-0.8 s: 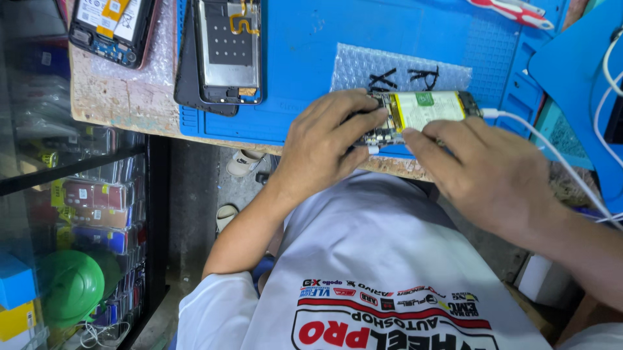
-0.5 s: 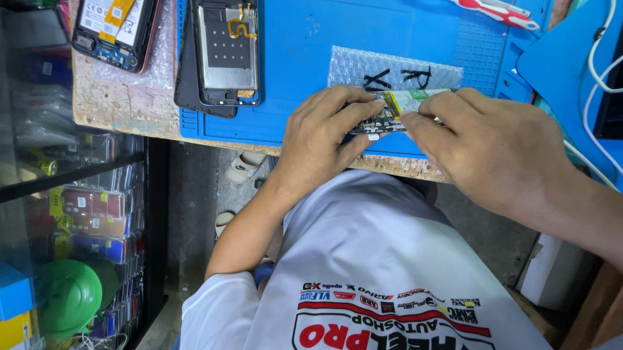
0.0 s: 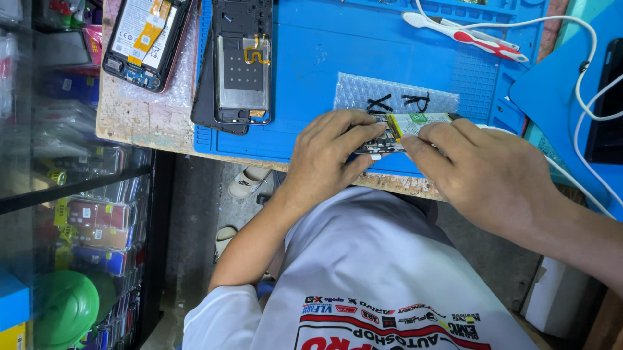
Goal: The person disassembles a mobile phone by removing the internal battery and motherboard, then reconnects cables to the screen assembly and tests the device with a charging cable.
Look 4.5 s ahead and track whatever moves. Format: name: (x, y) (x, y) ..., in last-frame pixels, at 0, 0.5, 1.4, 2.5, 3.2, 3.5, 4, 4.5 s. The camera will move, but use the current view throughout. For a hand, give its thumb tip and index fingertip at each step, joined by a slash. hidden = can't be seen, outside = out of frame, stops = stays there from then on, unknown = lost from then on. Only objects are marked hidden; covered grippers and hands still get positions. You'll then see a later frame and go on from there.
opened phone with exposed battery and motherboard: (404, 131) (400, 131) (394, 132) (391, 134) (398, 109) (395, 103) (383, 108) (385, 110)
white charging cable: (565, 173) (566, 175) (561, 176) hidden hidden hidden (553, 47) (560, 40)
left hand: (370, 159)/(380, 125) (371, 159)/(380, 125) (372, 159)/(378, 126) (381, 145)/(377, 122) (392, 122)/(383, 107) (393, 112)/(390, 97) (381, 118)/(376, 104) (383, 119)/(378, 105)
right hand: (429, 169)/(411, 142) (431, 166)/(414, 141) (432, 163)/(410, 134) (432, 139)/(416, 124) unknown

